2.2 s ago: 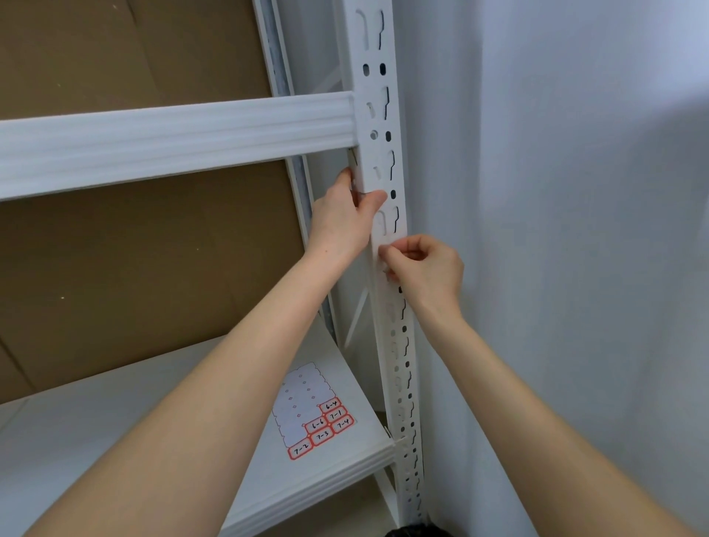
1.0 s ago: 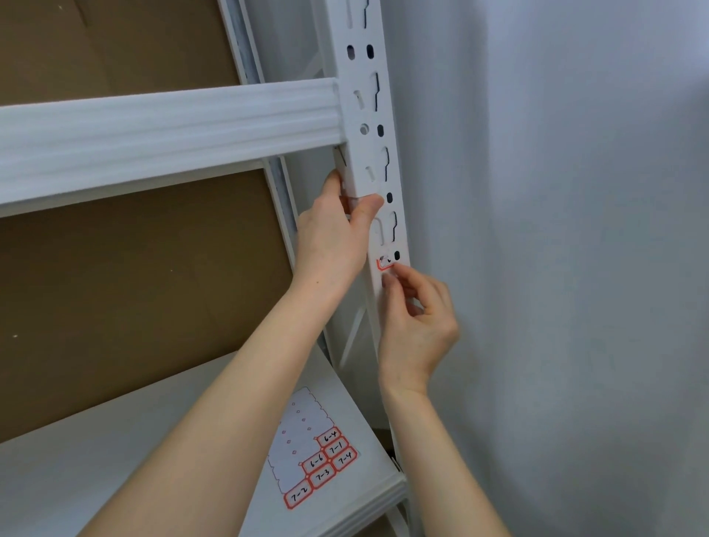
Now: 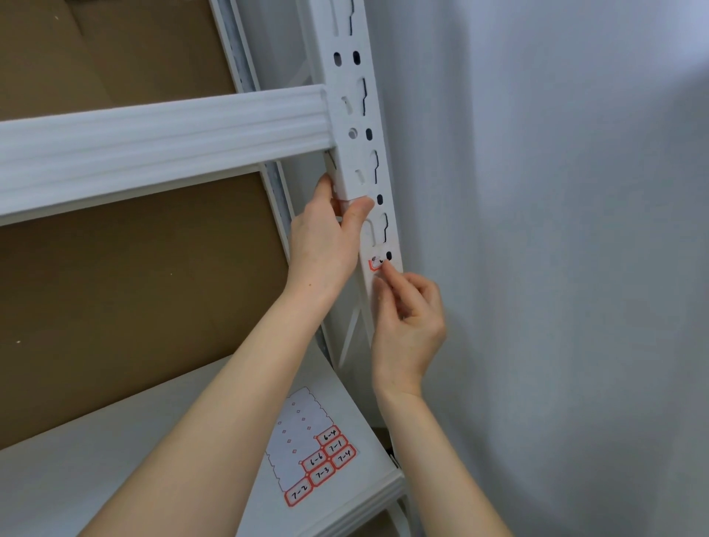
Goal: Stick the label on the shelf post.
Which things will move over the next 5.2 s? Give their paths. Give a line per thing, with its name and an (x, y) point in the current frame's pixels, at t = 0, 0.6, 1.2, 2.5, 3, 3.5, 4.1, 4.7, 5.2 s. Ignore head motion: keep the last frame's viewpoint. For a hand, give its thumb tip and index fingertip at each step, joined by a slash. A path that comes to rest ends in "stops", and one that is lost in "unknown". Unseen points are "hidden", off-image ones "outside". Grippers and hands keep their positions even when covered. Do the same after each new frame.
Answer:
right hand: (381, 278)/(385, 260) (384, 271)/(383, 264) (385, 273)/(387, 261) (377, 258)/(381, 260) (378, 264)/(374, 267) stops

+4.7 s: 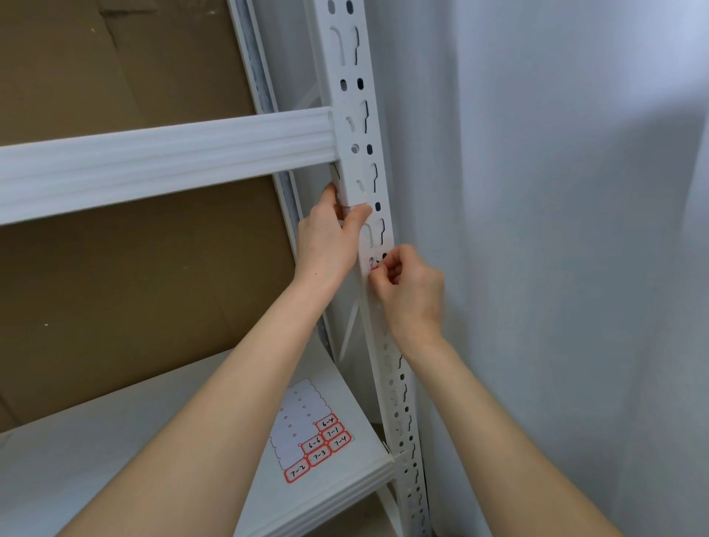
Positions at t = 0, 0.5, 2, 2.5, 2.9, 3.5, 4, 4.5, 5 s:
right hand: (380, 263)/(382, 269) (376, 263)/(381, 267) (382, 261)/(381, 267) (378, 265)/(382, 263) (382, 261)/(382, 265) (387, 268)/(382, 263) (380, 264)/(382, 265) (404, 272)/(389, 260) (387, 258)/(392, 258)

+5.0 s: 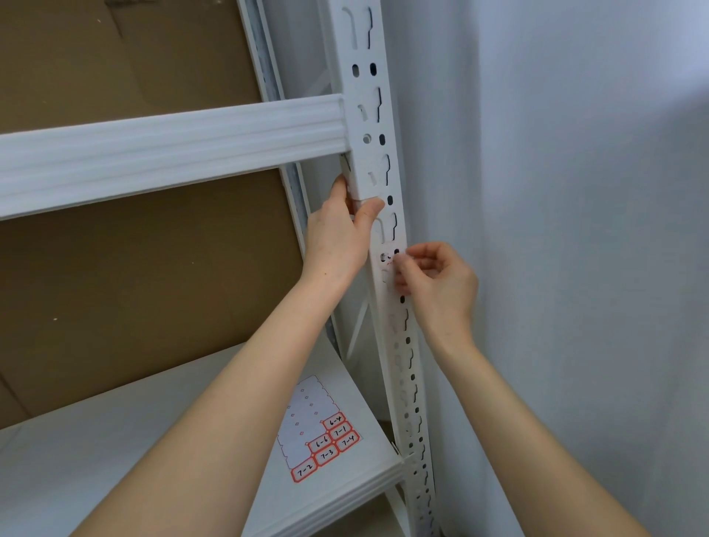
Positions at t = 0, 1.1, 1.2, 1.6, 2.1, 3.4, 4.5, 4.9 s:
right hand: (399, 255)/(404, 255) (389, 258)/(389, 261) (393, 259)/(391, 262) (396, 263)/(390, 251) (392, 262)/(389, 252) (395, 263)/(391, 262) (401, 261)/(405, 267) (400, 259)/(401, 262)

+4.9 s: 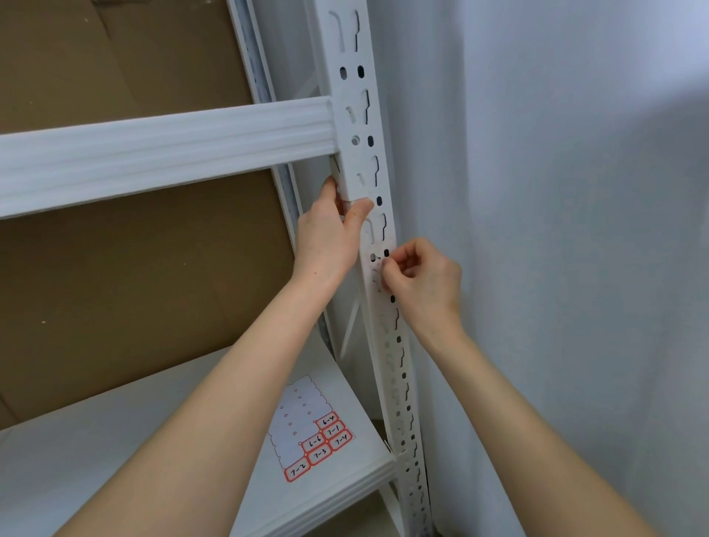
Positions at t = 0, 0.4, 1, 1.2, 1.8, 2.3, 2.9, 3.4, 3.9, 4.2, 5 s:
left hand: (365, 194)/(353, 182) (366, 196)/(351, 182) (366, 196)/(352, 182) (364, 194)/(353, 182) (365, 196)/(351, 182) (365, 195)/(354, 183) (365, 194)/(351, 180) (367, 237)/(356, 216) (367, 249)/(373, 233) (368, 248)/(377, 230) (363, 226)/(368, 219)

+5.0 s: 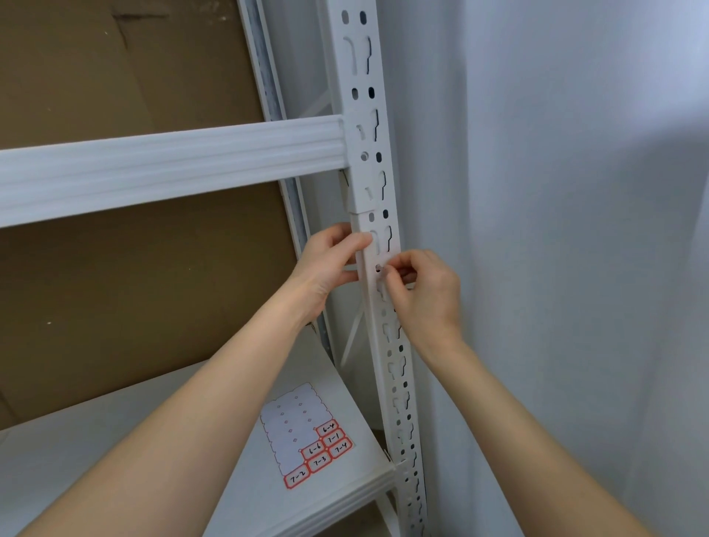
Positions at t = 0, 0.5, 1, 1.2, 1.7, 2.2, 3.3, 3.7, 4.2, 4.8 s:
left hand: (369, 237)/(374, 231) (379, 226)/(379, 218) (363, 202)/(348, 187) (362, 207)/(351, 188) (362, 259)/(352, 237) (367, 259)/(359, 241) (368, 259)/(360, 241) (367, 259)/(359, 240) (366, 259)/(357, 240) (375, 283)/(361, 265)

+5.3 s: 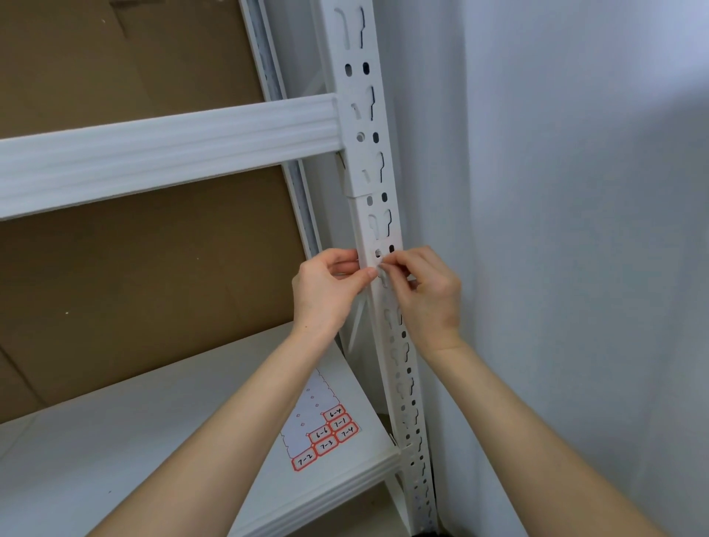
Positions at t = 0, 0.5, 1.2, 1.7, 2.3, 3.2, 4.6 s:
left hand: (374, 268)/(363, 252) (372, 269)/(360, 253) (373, 271)/(362, 252) (369, 246)/(360, 233) (370, 245)/(359, 239) (369, 246)/(360, 243) (371, 249)/(354, 228)
right hand: (388, 262)/(387, 263) (406, 255)/(405, 254) (419, 263)/(412, 266) (409, 262)/(402, 262) (412, 264)/(403, 262) (406, 244)/(402, 240) (397, 255)/(396, 251)

